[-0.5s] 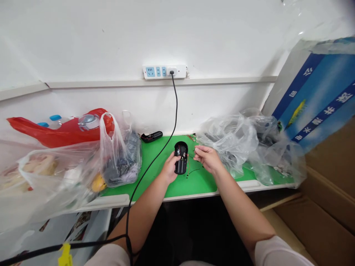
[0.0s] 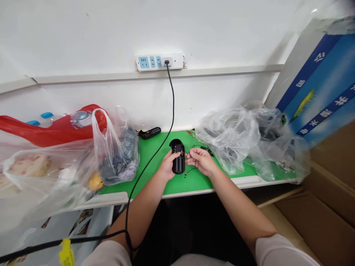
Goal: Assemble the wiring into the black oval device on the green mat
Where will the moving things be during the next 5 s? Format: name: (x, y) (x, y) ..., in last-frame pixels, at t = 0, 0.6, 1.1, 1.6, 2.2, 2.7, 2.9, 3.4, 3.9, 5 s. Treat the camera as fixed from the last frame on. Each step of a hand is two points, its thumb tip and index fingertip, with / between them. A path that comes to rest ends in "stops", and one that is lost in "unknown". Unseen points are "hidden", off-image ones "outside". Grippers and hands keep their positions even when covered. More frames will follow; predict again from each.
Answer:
right hand: (190, 153)/(190, 153) (186, 156)/(186, 160) (187, 157)/(185, 158) (188, 159)/(181, 159) (187, 156)/(185, 156) (187, 160)/(182, 159) (189, 158)/(183, 158) (189, 154)/(187, 159) (184, 159)/(184, 158) (187, 158)/(184, 158)

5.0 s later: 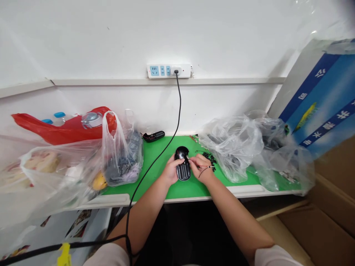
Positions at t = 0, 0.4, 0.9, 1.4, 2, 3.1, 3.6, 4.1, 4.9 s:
right hand: (191, 162)/(188, 162) (191, 159)/(190, 161) (188, 162)/(188, 162) (196, 168)/(195, 173) (189, 161)/(190, 162) (186, 161)/(187, 163) (186, 162)/(187, 164) (184, 162)/(185, 164) (187, 159)/(188, 162)

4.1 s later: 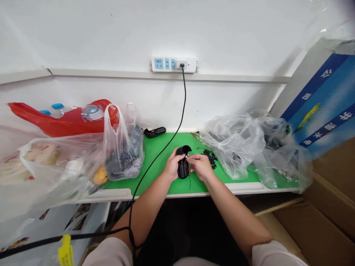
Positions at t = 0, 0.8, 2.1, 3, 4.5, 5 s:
left hand: (185, 155)/(184, 151) (185, 156)/(185, 155) (187, 160)/(184, 157) stops
right hand: (186, 159)/(187, 161) (189, 156)/(190, 158) (194, 157)/(191, 156) (192, 162)/(190, 159) stops

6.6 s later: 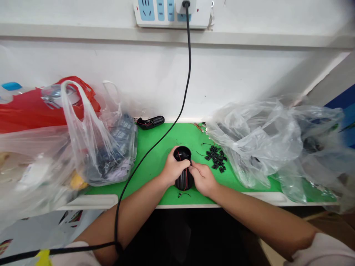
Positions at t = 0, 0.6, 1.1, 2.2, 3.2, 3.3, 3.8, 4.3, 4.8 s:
black oval device housing: (183, 168) (189, 173) (192, 175) hidden hidden hidden hidden hidden hidden
black oval device housing: (150, 123) (150, 123) (150, 123) (143, 127) (173, 140) (180, 145) (183, 144) (180, 148) (180, 155)
left hand: (189, 162)/(186, 153) (201, 174)/(201, 159) (206, 185)/(206, 173) unknown
right hand: (190, 167)/(187, 174) (198, 161)/(193, 143) (208, 161)/(191, 150) (155, 137)/(147, 122) (170, 149)/(179, 134) (176, 154)/(186, 137) (181, 152)/(186, 140) (180, 161)/(178, 149) (211, 158)/(207, 159)

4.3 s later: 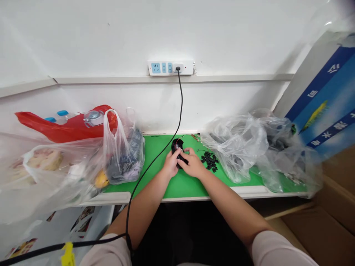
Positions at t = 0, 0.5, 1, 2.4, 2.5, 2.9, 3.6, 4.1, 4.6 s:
black oval device housing: (179, 151) (179, 157) (181, 155) (184, 159) stops
left hand: (181, 150)/(181, 149) (183, 152)/(183, 153) (183, 158)/(183, 151) (189, 158)/(185, 153) stops
right hand: (179, 162)/(177, 153) (204, 160)/(201, 161) (201, 162)/(200, 164) (194, 159)/(193, 156) (193, 160)/(192, 158) (191, 160)/(194, 162) (198, 154)/(195, 154) (198, 155)/(194, 154) (196, 158)/(194, 155)

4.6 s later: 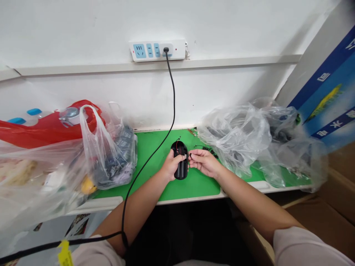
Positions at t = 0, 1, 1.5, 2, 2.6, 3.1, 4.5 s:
black oval device housing: (180, 160) (180, 160) (181, 161) (180, 161) (182, 162) (182, 162) (185, 156)
left hand: (186, 156)/(182, 151) (186, 156)/(180, 146) (186, 158)/(180, 145) (185, 158)/(180, 146) (186, 160)/(183, 149) (188, 160)/(187, 153) (192, 164)/(189, 152)
right hand: (193, 157)/(190, 154) (190, 159)/(189, 155) (189, 159)/(189, 157) (186, 160)/(189, 169) (187, 163)/(186, 167) (193, 150)/(189, 143) (192, 155)/(187, 145)

